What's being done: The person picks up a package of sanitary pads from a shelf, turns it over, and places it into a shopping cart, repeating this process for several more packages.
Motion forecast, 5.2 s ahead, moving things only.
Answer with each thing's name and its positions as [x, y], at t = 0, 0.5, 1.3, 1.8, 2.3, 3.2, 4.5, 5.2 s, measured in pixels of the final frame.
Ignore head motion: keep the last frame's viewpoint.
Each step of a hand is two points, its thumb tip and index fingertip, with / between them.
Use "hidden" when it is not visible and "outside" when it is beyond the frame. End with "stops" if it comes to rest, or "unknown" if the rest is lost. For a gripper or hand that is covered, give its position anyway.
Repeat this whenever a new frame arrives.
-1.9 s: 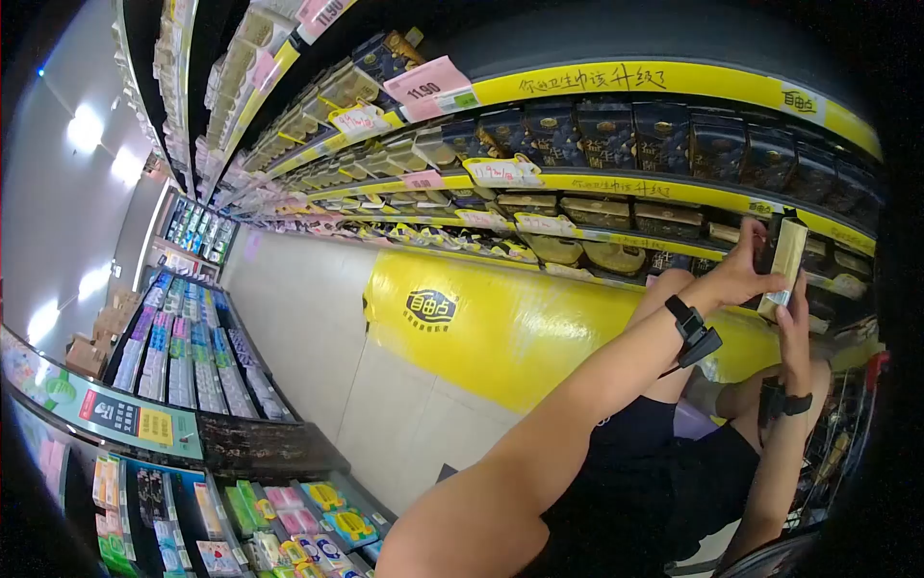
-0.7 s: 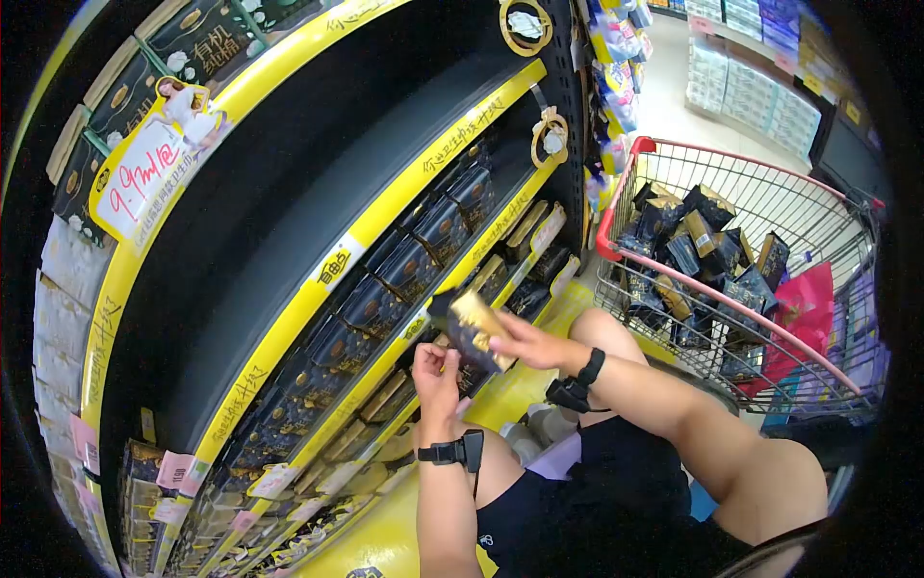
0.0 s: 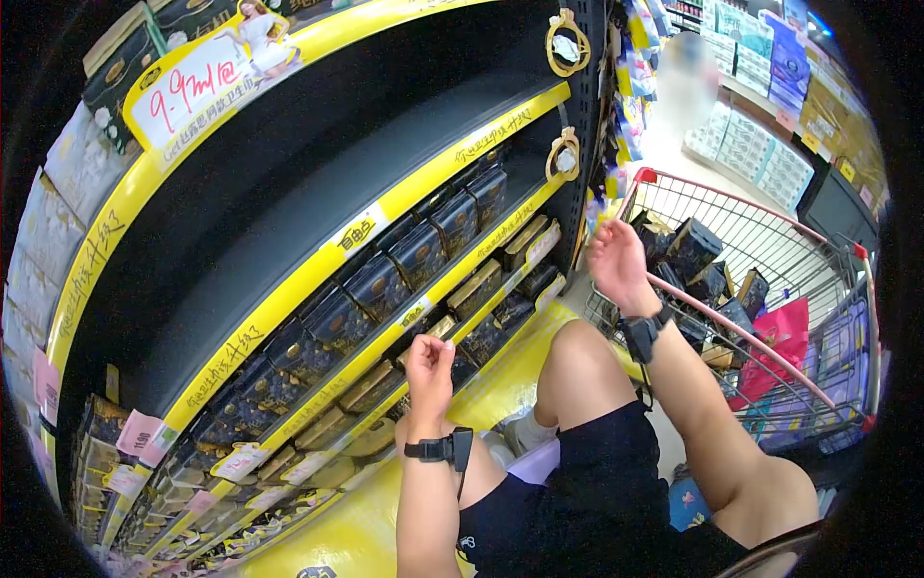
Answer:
dark blue and gold sanitary pad package: [488, 197] [492, 197] [478, 321] [416, 341] [416, 331] [429, 333] [422, 335] [426, 328]
left hand: [451, 343]/[443, 350] [439, 354]/[431, 363] [413, 344]/[440, 331] [405, 334]/[406, 328] [403, 336]/[390, 323] [431, 343]/[411, 329] [409, 342]/[403, 330] [409, 341]/[406, 331]
right hand: [616, 222]/[611, 228] [507, 214]/[477, 166] [488, 312]/[469, 282] [434, 372]/[426, 331] [442, 331]/[439, 296] [452, 350]/[446, 312] [455, 321]/[446, 307] [464, 311]/[453, 296]

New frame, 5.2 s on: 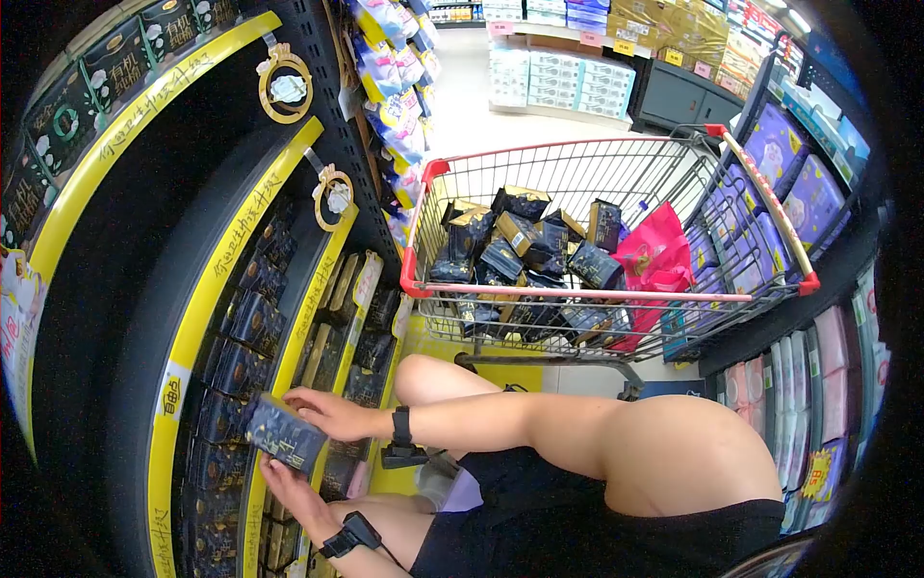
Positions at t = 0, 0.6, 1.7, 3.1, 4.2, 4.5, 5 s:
dark blue and gold sanitary pad package: [284, 433] [287, 455] [293, 452] [307, 453] [295, 457] [291, 443] [304, 462]
left hand: [272, 459]/[268, 447] [291, 459]/[282, 445] [286, 456]/[283, 444] [304, 464]/[295, 440] [289, 457]/[277, 449] [280, 464]/[271, 455] [300, 468]/[282, 449]
right hand: [298, 413]/[285, 400] [312, 468]/[285, 420] [312, 469]/[285, 433] [309, 464]/[289, 441] [307, 455]/[295, 440] [298, 433]/[294, 428] [330, 488]/[300, 447]

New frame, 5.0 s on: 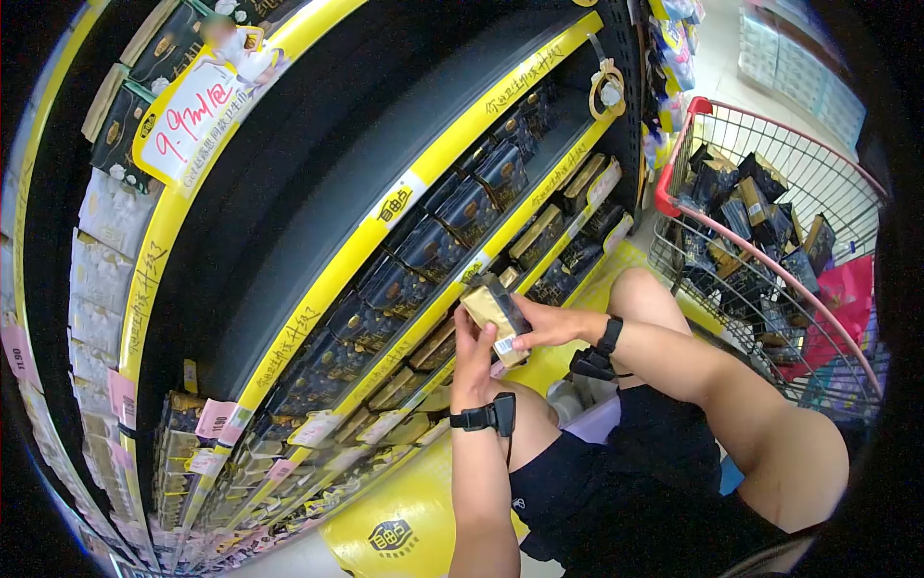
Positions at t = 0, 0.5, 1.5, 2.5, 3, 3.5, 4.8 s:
dark blue and gold sanitary pad package: [495, 318] [492, 286] [497, 310] hidden hidden hidden hidden
left hand: [491, 321]/[477, 298] [477, 307]/[471, 299] [513, 324]/[485, 298] [539, 338]/[538, 321] [535, 352]/[535, 332] [532, 348]/[532, 328] [512, 338]/[506, 318]
right hand: [511, 351]/[495, 303] [514, 284]/[514, 279] [512, 363]/[501, 296] [697, 429]/[561, 480] outside [554, 514]/[480, 480] [561, 91]/[553, 69]

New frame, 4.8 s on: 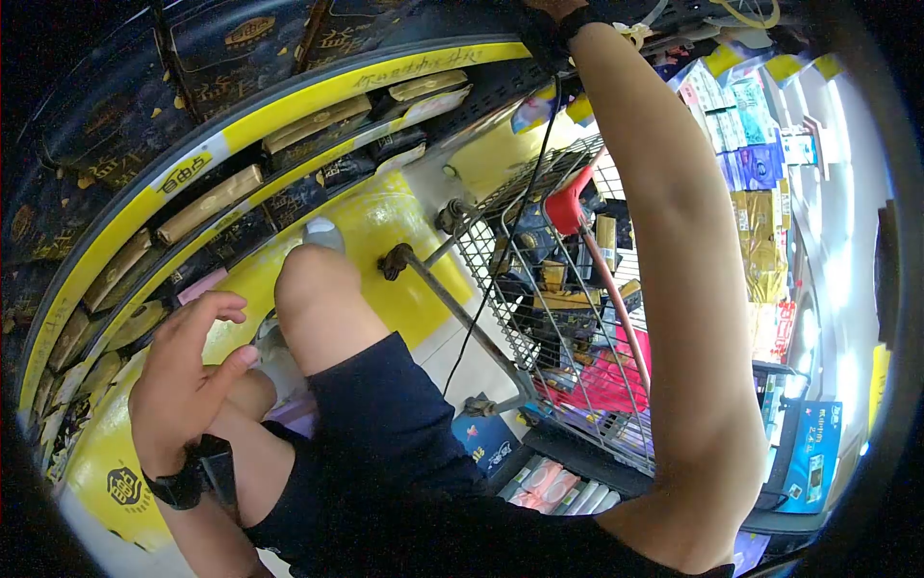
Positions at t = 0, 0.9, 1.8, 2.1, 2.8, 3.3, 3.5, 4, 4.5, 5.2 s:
dark blue and gold sanitary pad package: hidden hidden [432, 317] [404, 453] [321, 352] [285, 337] [296, 329] [292, 348] [300, 344] [294, 339]

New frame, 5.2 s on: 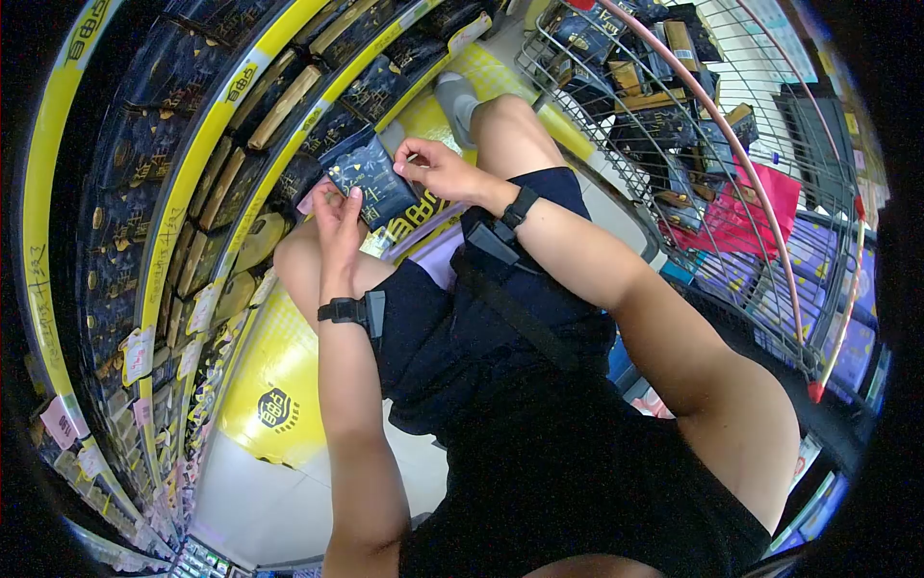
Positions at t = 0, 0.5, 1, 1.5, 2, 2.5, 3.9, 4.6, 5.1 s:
right hand: [395, 170]/[399, 170] [397, 172]/[399, 172] [394, 165]/[397, 161] [399, 169]/[400, 166] [403, 162]/[403, 159] [399, 177]/[403, 174] [395, 171]/[399, 167] [399, 169]/[400, 168] [385, 171]/[371, 179]

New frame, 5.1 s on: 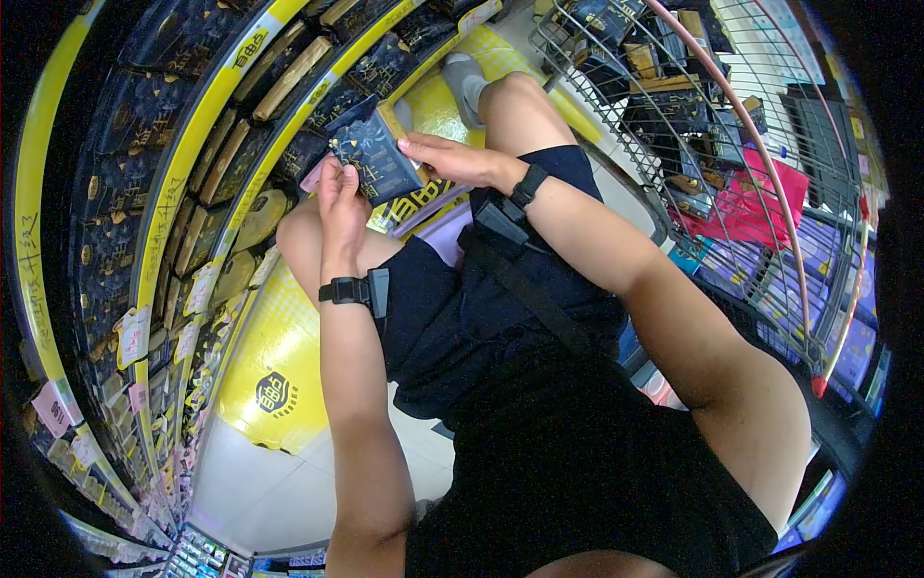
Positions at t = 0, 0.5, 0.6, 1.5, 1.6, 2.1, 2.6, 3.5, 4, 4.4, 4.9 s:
dark blue and gold sanitary pad package: [375, 150] [380, 148] [382, 149] [397, 148] [398, 146] [393, 164] [392, 163] [396, 160] [399, 156] [395, 151] [392, 150]
left hand: [349, 160]/[354, 160] [357, 161]/[363, 166] [359, 163]/[364, 168] [373, 170]/[374, 174] [372, 169]/[373, 173] [389, 172]/[371, 155] [376, 167]/[373, 160] [380, 178]/[375, 178] [380, 174]/[381, 172] [380, 176]/[380, 175] [374, 171]/[374, 169]
right hand: [397, 139]/[381, 150] [396, 148]/[383, 135] [395, 147]/[383, 133] [401, 133]/[379, 153] [401, 132]/[380, 153] [396, 149]/[396, 139] [396, 149]/[394, 139] [393, 173]/[416, 136] [396, 172]/[418, 130] [401, 193]/[413, 129] [397, 185]/[410, 128]

